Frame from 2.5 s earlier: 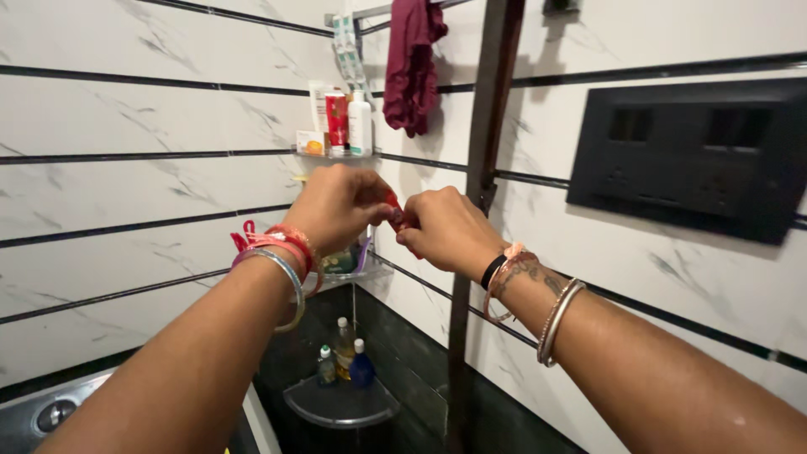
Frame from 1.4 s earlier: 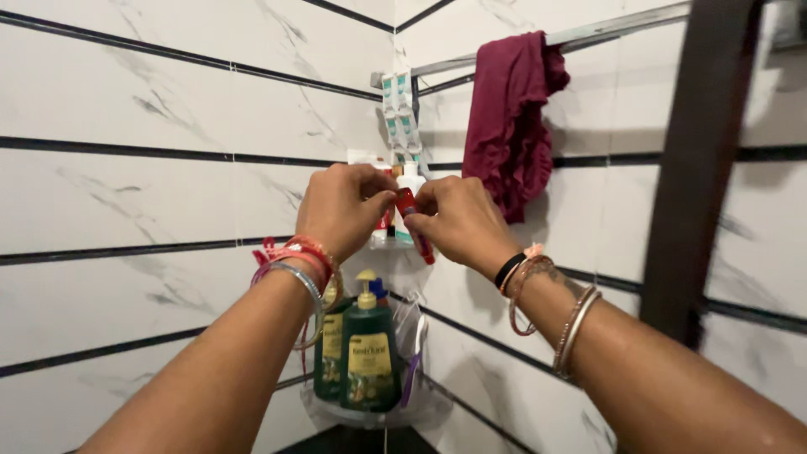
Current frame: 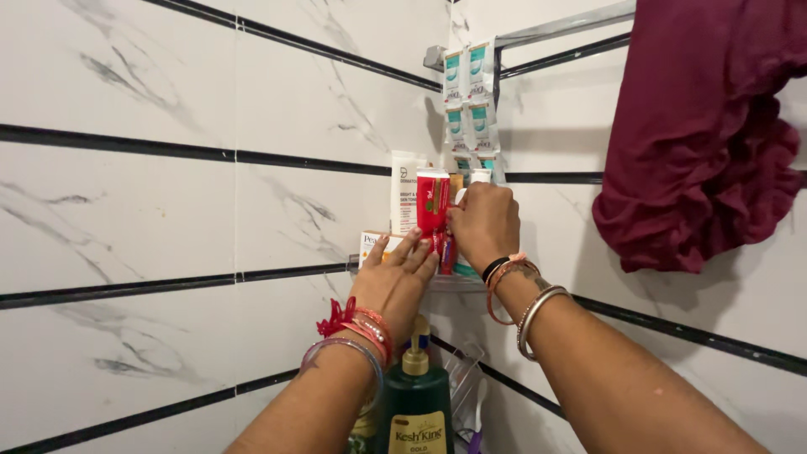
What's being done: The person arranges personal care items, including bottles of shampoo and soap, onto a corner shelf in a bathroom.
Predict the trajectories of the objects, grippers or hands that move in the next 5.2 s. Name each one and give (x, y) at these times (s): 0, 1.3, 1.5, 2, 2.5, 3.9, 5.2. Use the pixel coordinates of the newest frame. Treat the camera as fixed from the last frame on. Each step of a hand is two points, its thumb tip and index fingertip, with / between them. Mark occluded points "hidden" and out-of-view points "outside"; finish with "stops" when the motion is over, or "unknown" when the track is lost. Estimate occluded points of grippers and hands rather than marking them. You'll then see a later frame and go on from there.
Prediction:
small red toothpaste tube: (446, 250) (427, 231) (426, 232) (427, 239) (427, 242) (427, 247) (432, 235)
left hand: (406, 301)/(432, 252) (409, 301)/(428, 251) (407, 304)/(426, 255) (410, 308)/(426, 255) (417, 241)/(411, 238) (421, 251)/(418, 228) (418, 241)/(411, 230)
right hand: (450, 210)/(461, 212) (436, 253)/(441, 252) (437, 259)/(439, 253) (442, 244)/(448, 246) (456, 227)/(447, 229) (445, 264)/(433, 245) (435, 279)/(439, 239)

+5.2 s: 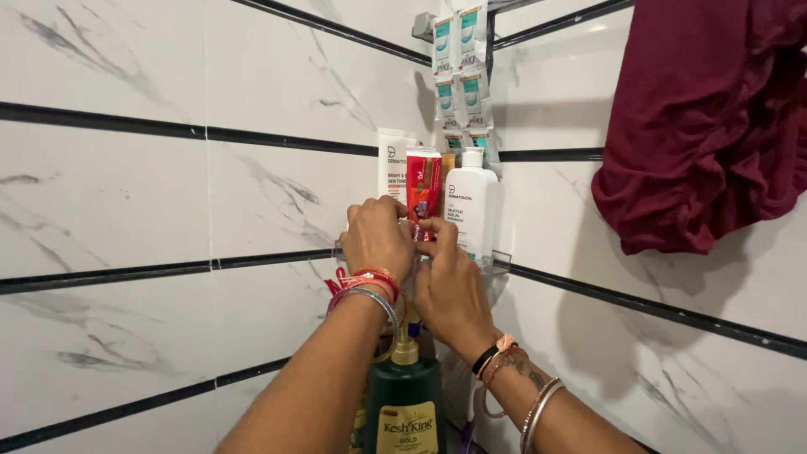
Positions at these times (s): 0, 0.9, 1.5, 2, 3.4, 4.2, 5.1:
small red toothpaste tube: (422, 219) (438, 218) (448, 216) (439, 224) (424, 221) stops
left hand: (407, 225)/(400, 214) (441, 242)/(444, 235) (443, 219)/(438, 211) (432, 220)/(428, 209) (377, 259)/(380, 256) (413, 254)/(429, 205) (403, 261)/(408, 216)
right hand: (426, 266)/(430, 223) (450, 252)/(450, 241) (476, 236)/(486, 228) (448, 250)/(445, 242) (432, 270)/(440, 253) (423, 278)/(422, 273) (431, 286)/(424, 261)

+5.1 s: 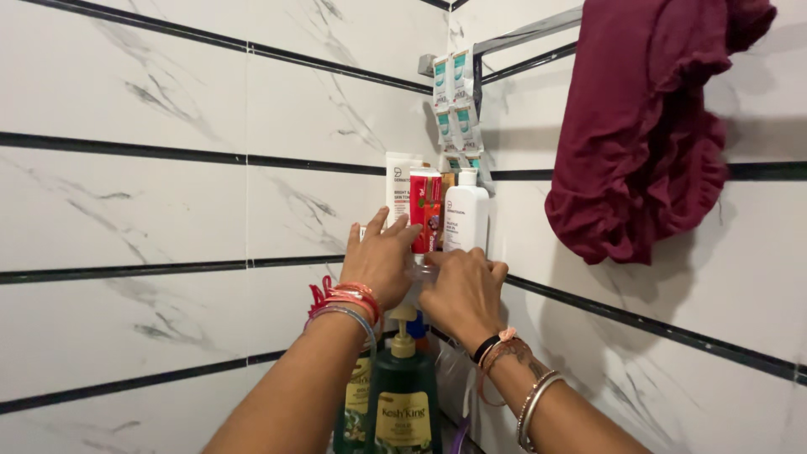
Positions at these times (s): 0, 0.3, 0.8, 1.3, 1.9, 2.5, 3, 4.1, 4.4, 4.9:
left hand: (410, 267)/(416, 227) (384, 275)/(381, 238) (232, 349)/(230, 301) outside outside outside outside unknown
right hand: (433, 290)/(428, 267) (410, 284)/(404, 255) (276, 368)/(267, 334) outside outside outside outside unknown

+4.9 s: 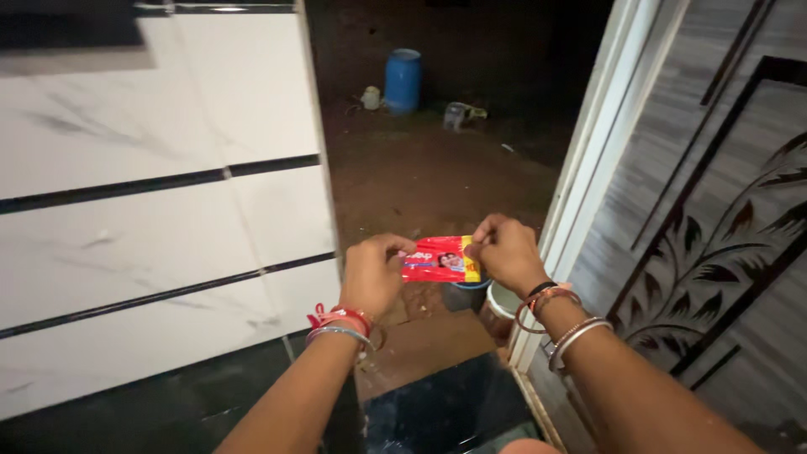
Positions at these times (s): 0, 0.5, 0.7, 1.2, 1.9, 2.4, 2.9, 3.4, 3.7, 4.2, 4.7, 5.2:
red and yellow Closeup wrapper: (439, 259) (443, 206) (431, 206) (379, 237) (393, 384) (393, 384) hidden hidden hidden hidden hidden hidden
left hand: (399, 253)/(411, 244) (434, 238)/(428, 216) (432, 240)/(424, 218) (418, 232)/(407, 221) (421, 245)/(403, 214) (379, 282)/(354, 239) (269, 347)/(222, 290) outside outside unknown
right hand: (472, 251)/(481, 244) (480, 203)/(479, 189) (469, 200)/(465, 186) (423, 213)/(421, 198) (427, 219)/(418, 201) (387, 255)/(387, 224) (252, 329)/(247, 291) outside outside unknown

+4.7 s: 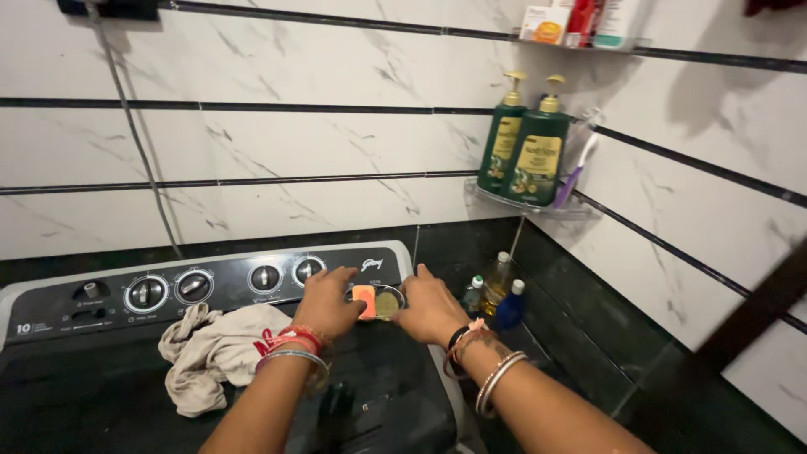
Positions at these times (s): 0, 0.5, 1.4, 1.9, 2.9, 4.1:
wire soap dish with orange and green soaps: (375, 303) (375, 303) (374, 294) (376, 296) (427, 247) (525, 208)
left hand: (360, 306)/(354, 270) (351, 283)/(349, 256) (363, 283)/(360, 263) (349, 286)/(356, 279) (409, 263)/(405, 232) (508, 223)/(511, 192)
right hand: (396, 319)/(406, 297) (380, 292)/(391, 274) (387, 295)/(400, 276) (394, 291)/(401, 285) (434, 269)/(449, 247) (538, 232)/(549, 199)

